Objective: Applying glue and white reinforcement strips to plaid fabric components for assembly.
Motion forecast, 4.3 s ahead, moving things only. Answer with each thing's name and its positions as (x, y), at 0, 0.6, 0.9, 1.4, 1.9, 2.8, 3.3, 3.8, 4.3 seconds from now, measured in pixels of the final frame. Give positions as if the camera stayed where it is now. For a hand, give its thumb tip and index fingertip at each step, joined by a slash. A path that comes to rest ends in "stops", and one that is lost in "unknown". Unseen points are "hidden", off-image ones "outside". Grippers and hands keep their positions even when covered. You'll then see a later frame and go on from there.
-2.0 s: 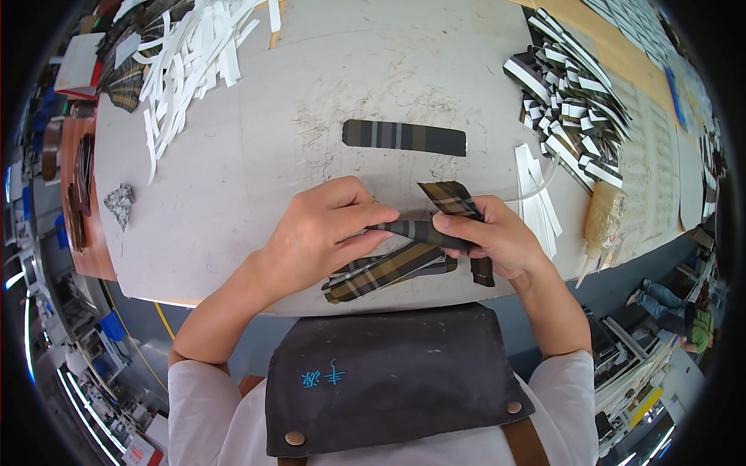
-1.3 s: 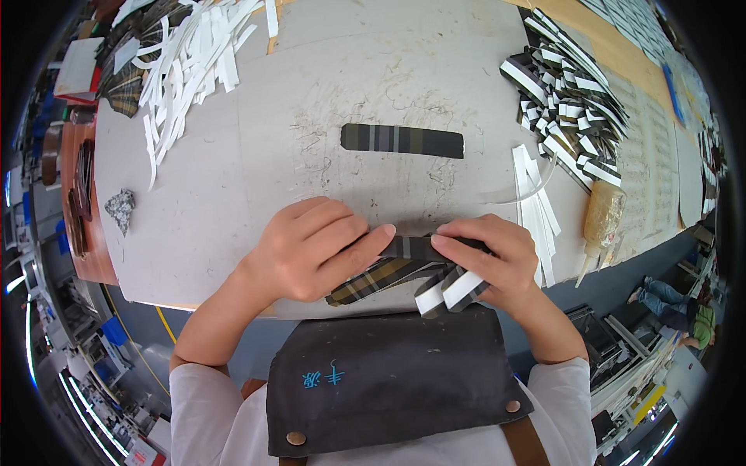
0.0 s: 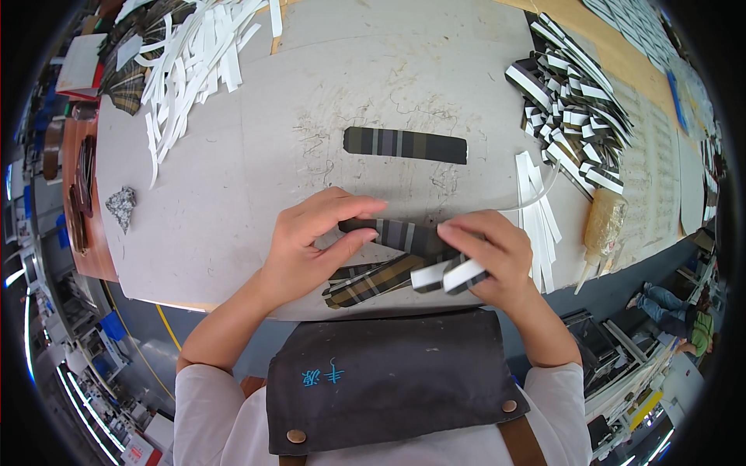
dark gray plaid strip with white backing: (406, 236) (408, 195) stops
brown plaid strip with white backing: hidden hidden hidden (466, 231) (455, 243) (440, 245) (459, 279) (470, 286) (467, 279)
bunch of brown plaid strips: (455, 276) (496, 209) (526, 207) (474, 255) (472, 268) (485, 269) (509, 294) (533, 302) (525, 300)
left hand: (371, 237)/(381, 205) (358, 202)/(369, 187) (332, 209)/(346, 203) (393, 217)/(398, 207) (427, 198)/(415, 210) (417, 204)/(406, 202) (438, 258)/(435, 253) (448, 292)/(460, 275) (440, 282)/(452, 268)
right hand: (449, 257)/(441, 226) (474, 212)/(472, 195) (509, 198)/(495, 187) (487, 192)/(419, 233) (476, 206)/(410, 245) (460, 262)/(447, 263) (484, 290)/(480, 280) (508, 288)/(514, 275) (493, 297)/(502, 276)

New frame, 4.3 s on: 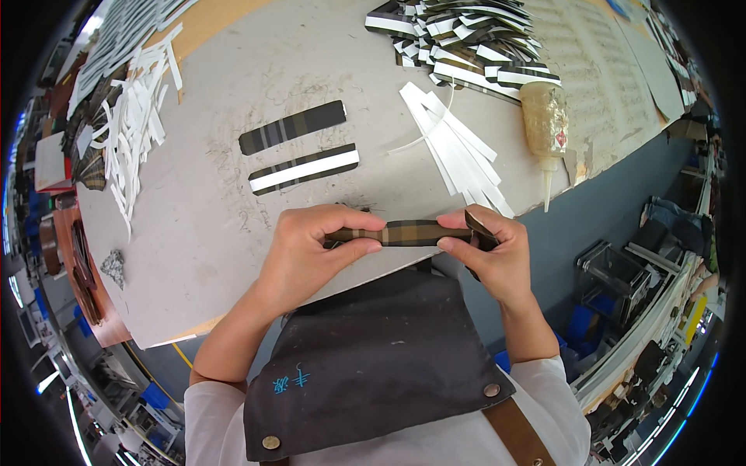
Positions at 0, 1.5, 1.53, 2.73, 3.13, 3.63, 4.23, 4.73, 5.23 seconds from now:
brown plaid strip with white backing: (400, 233) (397, 235) (397, 235) (398, 235) (396, 236) (387, 228) (386, 222) (379, 243) (371, 258)
bunch of brown plaid strips: (480, 236) (476, 231) (476, 231) hidden (472, 232) (462, 225) (453, 221) (446, 283) (437, 304)
left hand: (369, 245)/(375, 226) (374, 240)/(371, 229) (376, 240)/(374, 226) (398, 253)/(401, 222) (394, 258)/(403, 223) (382, 248)/(386, 218) (360, 234)/(371, 204) (343, 235)/(347, 215) (336, 236)/(340, 228)
right hand: (441, 245)/(442, 219) (441, 225)/(439, 224) (441, 224)/(439, 224) unknown

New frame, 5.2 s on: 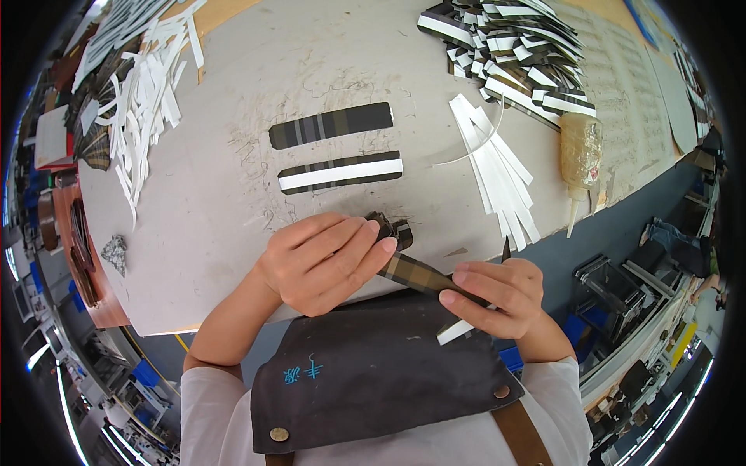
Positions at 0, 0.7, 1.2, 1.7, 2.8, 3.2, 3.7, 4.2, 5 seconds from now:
brown plaid strip with white backing: (408, 271) (416, 258) (402, 234) (343, 259) stops
bunch of brown plaid strips: (469, 322) (482, 286) (468, 226) (462, 197) (445, 195) (445, 196) (452, 192) (451, 170) (401, 189)
left hand: (374, 246)/(382, 240) (356, 243)/(370, 246) (371, 223)/(375, 255) (292, 179)/(281, 177) (287, 145)/(279, 135) (283, 141)/(277, 137) (273, 166)/(273, 158) (278, 162)/(274, 150) (321, 183)/(337, 151)
right hand: (452, 287)/(446, 293) (467, 270)/(457, 255) (454, 233)/(441, 197) (438, 190)/(424, 175) (434, 201)/(422, 181) (440, 204)/(427, 179) (441, 197)/(428, 174) (448, 175)/(433, 153) (406, 180)/(366, 149)

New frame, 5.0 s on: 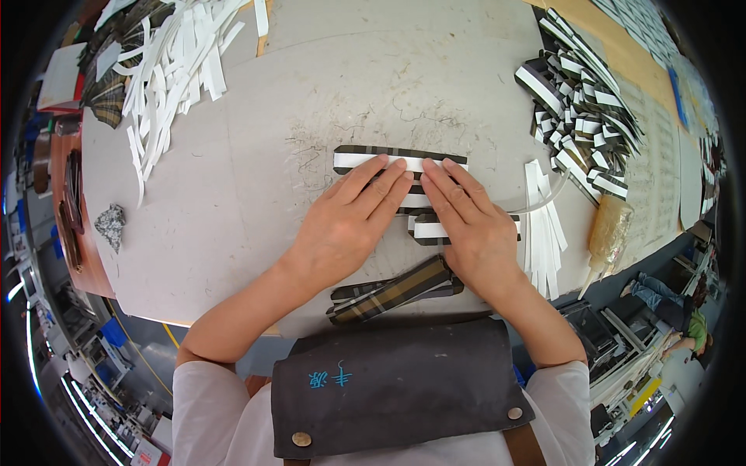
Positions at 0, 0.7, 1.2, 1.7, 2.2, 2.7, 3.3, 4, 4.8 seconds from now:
dark gray plaid strip with white backing: (408, 200) (408, 200) (406, 203) (415, 206) (418, 224) (416, 216) (420, 214) (423, 215) (456, 192)
bunch of brown plaid strips: (455, 230) (455, 227) (461, 212) (505, 213) (512, 238) (518, 238) (521, 239) (517, 237) (460, 206)
left hand: (375, 205)/(402, 177) (347, 173)/(351, 154) (362, 185)/(358, 186) (351, 176)/(357, 154) (354, 233)/(364, 231) (321, 214)/(323, 225) (326, 212)/(317, 226) (356, 222)/(352, 214) (342, 149)/(336, 146)
right hand: (458, 220)/(431, 182) (473, 232)/(450, 183) (461, 219)/(446, 177) (464, 208)/(465, 173) (472, 235)/(479, 194) (475, 227)/(489, 197) (480, 224)/(492, 196) (481, 221)/(490, 194) (432, 215)/(441, 176)

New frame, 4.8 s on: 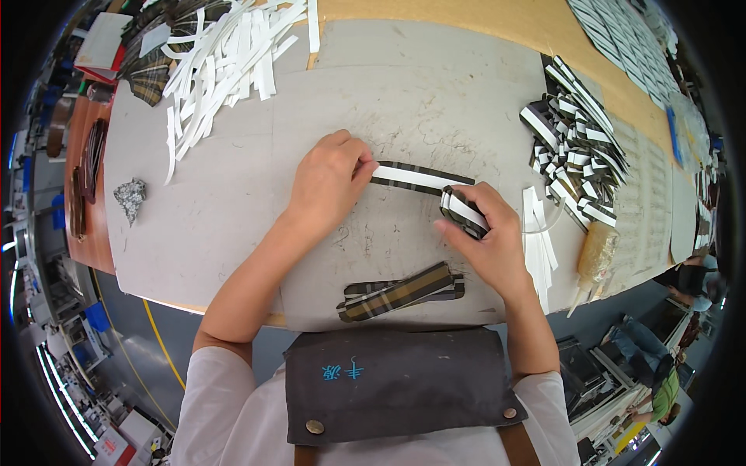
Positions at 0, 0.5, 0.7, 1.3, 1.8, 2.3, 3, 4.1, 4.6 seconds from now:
dark gray plaid strip with white backing: (421, 178) (441, 218) (456, 213) (447, 223) (451, 222) (447, 219) hidden (180, 207) (180, 207)
dark gray plaid strip with white backing: (464, 210) (477, 217) (484, 229) (487, 231) (486, 226) (455, 217) (193, 197) (191, 209) (191, 209)
brown plaid strip with white backing: (396, 292) (396, 292) (396, 292) (396, 292) (396, 292) (396, 292) (396, 292) (399, 280) (411, 282)
bunch of brown plaid strips: (466, 221) (486, 232) (488, 253) (492, 259) (486, 258) (468, 241) (461, 243) (449, 253) (446, 254)
left hand: (369, 163)/(364, 160) (413, 167)/(420, 199) (421, 197)/(426, 212) (428, 233)/(426, 233) (431, 231)/(432, 230) (429, 232)/(422, 204) (211, 204)/(201, 187) (400, 275)/(400, 266) (401, 281)/(397, 270)
right hand: (442, 228)/(453, 194) (445, 208)/(446, 192) (471, 196)/(465, 199) (484, 197)/(472, 202) (477, 194)/(466, 192) (465, 189)/(459, 161) (493, 174)/(407, 190) (455, 192)/(420, 221) (460, 191)/(409, 218)

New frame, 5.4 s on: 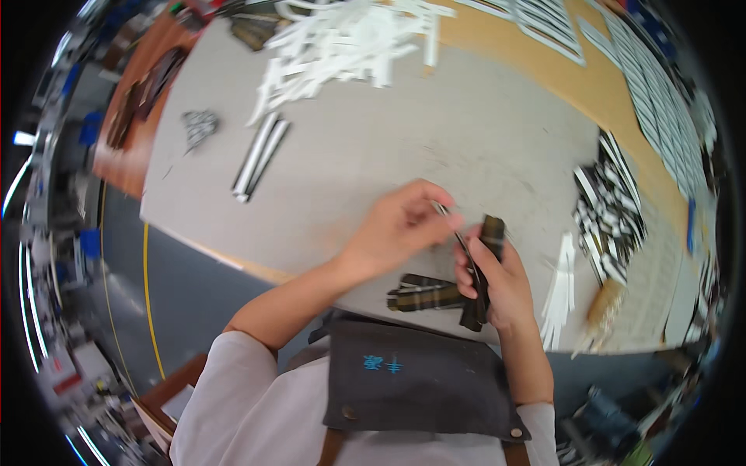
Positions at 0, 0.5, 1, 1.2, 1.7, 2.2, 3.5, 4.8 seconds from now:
dark gray plaid strip with white backing: (254, 155) (254, 155) (254, 155) (262, 142) (150, 167) (183, 153) (454, 234) hidden
dark gray plaid strip with white backing: (266, 160) (266, 160) (266, 160) (273, 148) (157, 163) (191, 151) (441, 241) hidden
brown plaid strip with white backing: (466, 250) (243, 170) (258, 162) (259, 160) (165, 180) (185, 159) (431, 216) (477, 231)
bunch of brown plaid strips: (484, 271) (438, 269) (452, 268) (456, 274) (454, 268) (496, 275) (451, 292) (451, 292)
left hand: (449, 220)/(449, 212) (237, 151)/(231, 118) (276, 174)/(237, 140) (278, 175)/(244, 144) (173, 168)/(159, 167) (195, 167)/(168, 161) (414, 225)/(430, 197) (469, 223)/(475, 216)
right hand: (471, 239)/(458, 243) (430, 235)/(423, 228) (443, 237)/(434, 233) (447, 241)/(438, 236) (449, 230)/(442, 225) (497, 228)/(480, 228) (475, 224)/(472, 205) (488, 240)/(496, 204)

